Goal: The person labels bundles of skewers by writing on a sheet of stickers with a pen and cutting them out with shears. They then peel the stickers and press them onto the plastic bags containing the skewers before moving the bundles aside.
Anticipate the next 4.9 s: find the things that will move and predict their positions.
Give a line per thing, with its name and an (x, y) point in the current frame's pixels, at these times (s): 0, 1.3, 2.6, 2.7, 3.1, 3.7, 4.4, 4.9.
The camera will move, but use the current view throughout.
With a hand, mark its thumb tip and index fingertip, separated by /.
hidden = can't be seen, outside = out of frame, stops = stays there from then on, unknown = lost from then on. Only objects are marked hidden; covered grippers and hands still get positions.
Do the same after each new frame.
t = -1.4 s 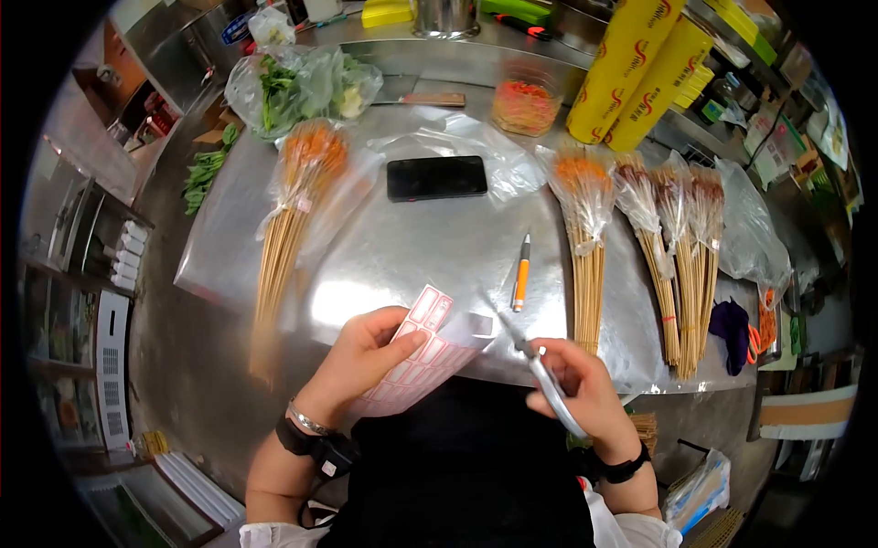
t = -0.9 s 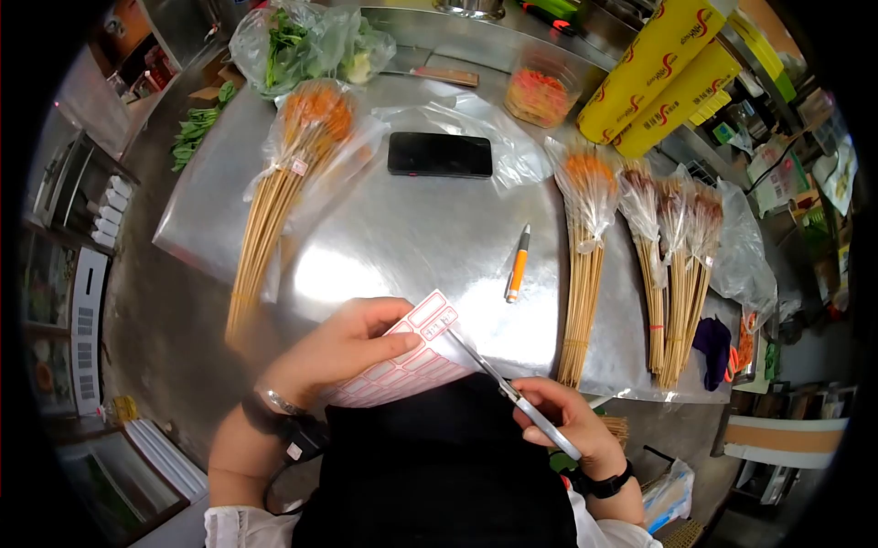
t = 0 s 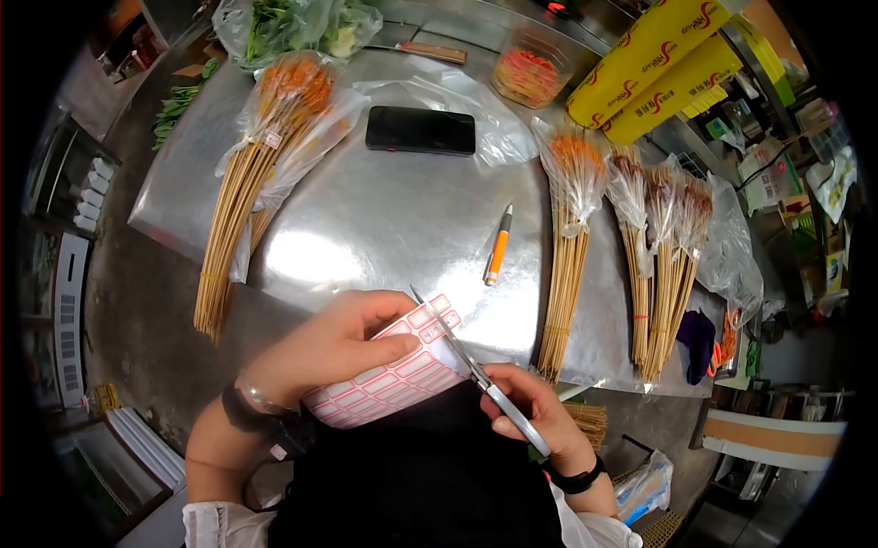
sheet of red-bordered stickers: (391, 373) (396, 374) (395, 371) (394, 371) (395, 372) (386, 344) (397, 367) (400, 367)
gray-handled kitchen shears: (479, 375) (482, 374) (479, 372) (479, 373) (481, 373) (493, 362) stops
small written sticker: hidden hidden hidden hidden hidden (431, 280) (438, 309) (439, 314)
left hand: (417, 343)/(430, 335) (422, 346)/(435, 337) (419, 343)/(432, 335) (420, 344)/(432, 336) (422, 344)/(433, 336) (407, 301)/(412, 302) (405, 331)/(414, 325) (409, 335)/(418, 324)
right hand: (484, 429)/(479, 372) (484, 425)/(481, 371) (483, 421)/(477, 372) (484, 421)/(476, 372) (483, 421)/(478, 372) (488, 414)/(499, 358) (490, 413)/(498, 358) (496, 416)/(498, 358)

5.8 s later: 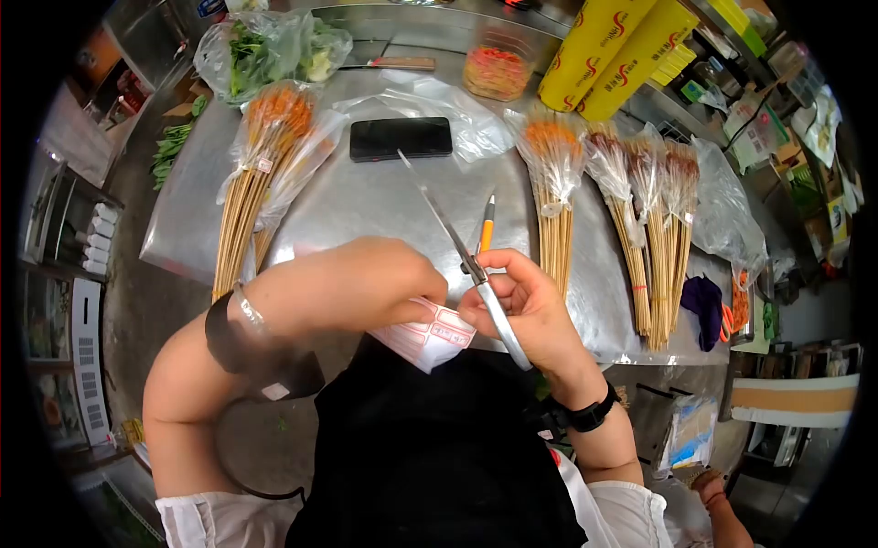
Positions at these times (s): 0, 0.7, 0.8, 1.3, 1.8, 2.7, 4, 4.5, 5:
sheet of red-bordered stickers: (423, 333) (413, 243) (411, 250) (408, 253) (412, 254) (412, 251) (430, 241) (426, 241) (407, 244)
gray-handled kitchen shears: (472, 269) (497, 265) (495, 267) (481, 269) (476, 270) (458, 280) (442, 282) (438, 283) (451, 271)
small written sticker: (450, 333) (442, 297) (444, 304) (433, 307) (431, 307) (431, 304) (429, 307) (424, 309) (435, 295)
left hand: (425, 323)/(419, 308) (408, 321)/(414, 314) (400, 308)/(403, 298) (407, 323)/(418, 319) (422, 322)/(427, 321) (423, 316)/(427, 320) (423, 322)/(420, 316) (419, 322)/(414, 319) (403, 309)/(400, 312)
right hand: (461, 315)/(469, 265) (463, 294)/(480, 265) (462, 298)/(481, 267) (453, 306)/(468, 268) (452, 308)/(468, 271) (441, 324)/(452, 281) (437, 324)/(449, 282) (437, 327)/(446, 284) (449, 315)/(459, 275)

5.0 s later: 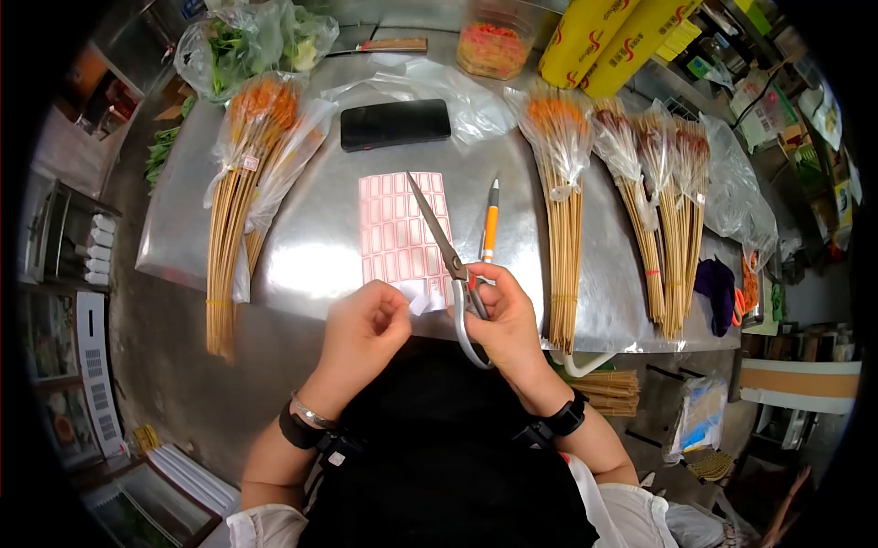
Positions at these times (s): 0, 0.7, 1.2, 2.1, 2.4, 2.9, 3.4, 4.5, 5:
sheet of red-bordered stickers: (405, 238) (429, 228) stops
gray-handled kitchen shears: (454, 266) (614, 280) stops
small written sticker: (439, 294) (461, 269) (553, 363) (538, 377) (537, 383) (528, 384) (541, 295) (555, 169) (553, 168)
left hand: (404, 309)/(402, 312) (437, 274)/(437, 271) (512, 347)/(541, 350) (502, 363)/(524, 370) (504, 365)/(524, 373) (505, 359)/(524, 359) (516, 296)/(518, 290) (549, 164)/(540, 165) (550, 163)/(538, 161)
right hand: (455, 312)/(463, 268) (617, 309)/(634, 285) (571, 303)/(541, 313) (548, 349)/(531, 362) (543, 358)/(528, 365) (530, 370)/(523, 367) (549, 294)/(547, 291) (591, 289)/(591, 281) (591, 287)/(589, 282)

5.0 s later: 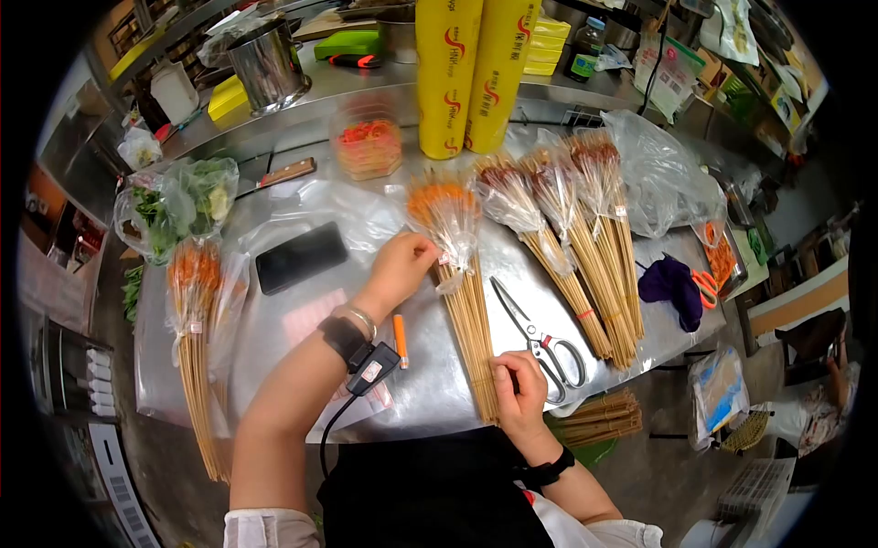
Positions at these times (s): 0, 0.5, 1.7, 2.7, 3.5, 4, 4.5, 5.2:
right hand: (500, 365)/(496, 361) (497, 370)/(496, 363) (496, 368)/(493, 363) (496, 369)/(492, 366) (494, 369)/(489, 365) (495, 367)/(489, 365) (488, 375)/(496, 359) (477, 382)/(497, 319)

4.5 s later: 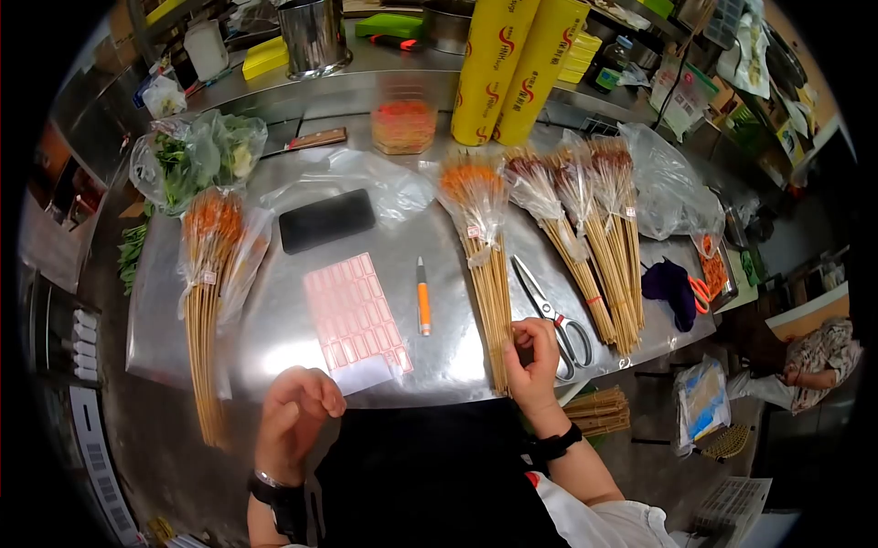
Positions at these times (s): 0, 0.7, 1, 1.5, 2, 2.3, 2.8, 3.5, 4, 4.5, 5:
small written sticker: (475, 232) (475, 232) (331, 256) (121, 310) hidden hidden hidden hidden hidden hidden hidden
bagged bundle of orange skewers: (484, 263) (487, 261) (462, 279) (145, 335) (162, 351) (157, 328) stops
bagged bundle of orange skewers: (204, 295) (204, 295) (204, 295) (204, 295) (204, 295) (192, 300) (152, 320) (172, 313) (181, 311) stops
left hand: (289, 405)/(315, 396) (306, 399)/(306, 390) (424, 381)/(416, 336) (173, 370)/(155, 347) (178, 367)/(147, 336) (196, 367)/(166, 318) (170, 382)/(146, 338) (186, 384)/(156, 339) (193, 378)/(165, 334) (198, 377)/(172, 337) (198, 378)/(172, 337)
right hand: (510, 344)/(520, 328) (499, 350)/(521, 292) (475, 399)/(510, 318) (417, 379)/(411, 339) (475, 347)/(463, 322) (475, 347)/(466, 319) (476, 345)/(468, 317) (473, 344)/(467, 317) (471, 345)/(468, 318) (405, 396)/(395, 354) (397, 393)/(387, 352)

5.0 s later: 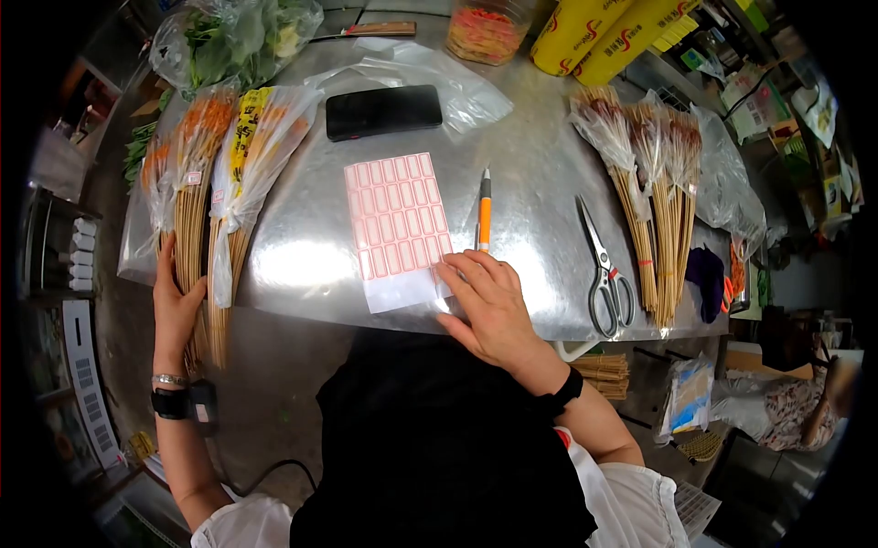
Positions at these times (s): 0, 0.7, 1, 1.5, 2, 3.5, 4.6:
sheet of red-bordered stickers: (399, 230) (399, 230) (398, 231) (434, 215) (432, 215) (439, 217) (487, 195)
bagged bundle of orange skewers: (189, 205) (189, 214) (188, 213) (173, 213) (177, 225) (219, 216) (219, 216)
left hand: (198, 280)/(174, 232) (205, 283)/(172, 235) (204, 281)/(171, 236) (191, 288)/(164, 247) (205, 298)/(176, 265) (279, 313)/(230, 266) (477, 284)/(482, 236)
right hand: (444, 319)/(445, 269) (452, 319)/(444, 290) (445, 322)/(438, 291) (464, 313)/(466, 284) (466, 309)/(465, 282) (485, 310)/(491, 276) (741, 475)/(740, 456)

